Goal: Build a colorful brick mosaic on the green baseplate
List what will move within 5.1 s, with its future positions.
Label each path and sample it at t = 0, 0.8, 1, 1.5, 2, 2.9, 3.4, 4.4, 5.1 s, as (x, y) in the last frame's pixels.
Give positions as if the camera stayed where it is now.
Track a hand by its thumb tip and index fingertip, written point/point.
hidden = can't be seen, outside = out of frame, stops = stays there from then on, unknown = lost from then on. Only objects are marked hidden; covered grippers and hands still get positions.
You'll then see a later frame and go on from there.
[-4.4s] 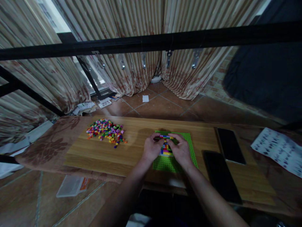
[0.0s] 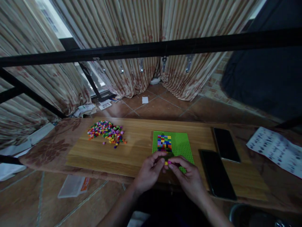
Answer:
small yellow brick: (166, 163) (140, 179) (133, 183) (117, 192) hidden hidden hidden hidden hidden
left hand: (165, 160)/(168, 156) (143, 188)/(145, 192) (130, 193)/(134, 194) (120, 192)/(120, 195) (140, 174)/(144, 170) (158, 141)/(157, 135) (164, 140)/(162, 134) (163, 140)/(162, 134) (121, 153)/(122, 150)
right hand: (170, 165)/(167, 164) (148, 187)/(145, 191) (136, 181)/(134, 185) (122, 146)/(120, 147) (141, 171)/(138, 170) (168, 142)/(165, 142) (173, 140)/(172, 137) (168, 140)/(170, 137) (188, 161)/(188, 158)

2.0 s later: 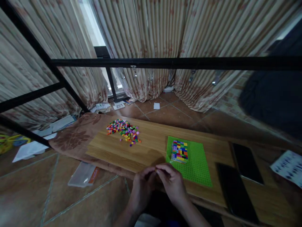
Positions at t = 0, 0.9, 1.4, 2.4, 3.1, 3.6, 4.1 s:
left hand: (157, 172)/(160, 170) (174, 145)/(173, 139) (180, 145)/(177, 139) (179, 146)/(177, 140) (137, 151)/(137, 148) (126, 143)/(129, 139) (131, 142)/(130, 138)
right hand: (158, 171)/(155, 169) (185, 148)/(181, 147) (190, 147)/(188, 144) (184, 145)/(185, 144) (205, 170)/(203, 169) unknown

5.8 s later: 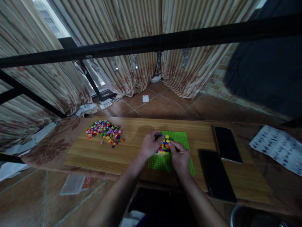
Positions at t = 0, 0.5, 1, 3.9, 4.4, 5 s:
left hand: (162, 137)/(162, 132) (166, 141)/(165, 135) (165, 138)/(164, 134) (107, 142)/(107, 138) (107, 146)/(109, 142) (148, 176)/(149, 164)

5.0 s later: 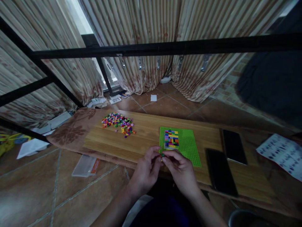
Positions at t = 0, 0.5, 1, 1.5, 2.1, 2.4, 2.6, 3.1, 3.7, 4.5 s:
small green brick: (163, 155) (181, 153) (197, 151) (182, 143) (178, 138) (178, 137) (178, 137) (177, 137) hidden hidden
small yellow-orange brick: hidden (167, 165) (147, 150) hidden hidden hidden hidden hidden hidden hidden
left hand: (162, 159)/(163, 151) (167, 168)/(173, 162) (147, 149)/(148, 147) (129, 127)/(130, 124) (153, 132)/(155, 128) (169, 134)/(169, 129) (170, 134)/(170, 129) (175, 136)/(172, 129) (175, 137)/(171, 129) unknown
right hand: (163, 159)/(161, 155) (168, 165)/(168, 164) (196, 151)/(195, 148) (183, 143)/(184, 142) (180, 139)/(179, 138) (179, 139)/(178, 137) (179, 139)/(179, 137) (178, 138)/(178, 136) (178, 136)/(178, 136) (182, 138)/(182, 137)

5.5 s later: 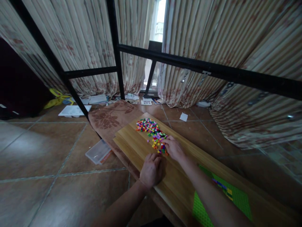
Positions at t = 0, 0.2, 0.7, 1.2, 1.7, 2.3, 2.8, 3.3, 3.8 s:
small orange brick: hidden hidden (194, 192) (209, 211) outside outside (238, 204) (221, 189) (221, 188)
left hand: (162, 163)/(165, 162) (162, 163)/(165, 162) (162, 162)/(164, 161) outside outside/(226, 225) outside/(231, 222) (214, 189)/(211, 180) (214, 184)/(211, 177) (214, 185)/(210, 175)
right hand: (166, 145)/(160, 143) (165, 145)/(161, 144) (193, 198)/(190, 192) outside/(207, 226) outside outside (244, 209)/(235, 202) (226, 196)/(221, 188) (226, 195)/(222, 188)

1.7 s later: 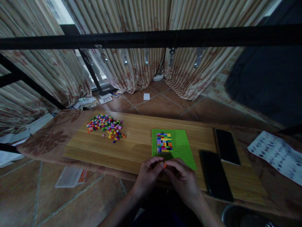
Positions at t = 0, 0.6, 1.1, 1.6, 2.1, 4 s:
small orange brick: (165, 166) (169, 163) (170, 143) (162, 141) (162, 139) hidden
left hand: (166, 164)/(166, 161) (167, 160)/(169, 157) (154, 144)/(154, 139) (158, 140)/(157, 136) (160, 140)/(157, 135) (162, 138)/(161, 137)
right hand: (166, 170)/(163, 165) (169, 166)/(167, 165) (172, 144)/(169, 143) (165, 143)/(163, 140) (165, 142)/(164, 139) (186, 146)/(184, 143)

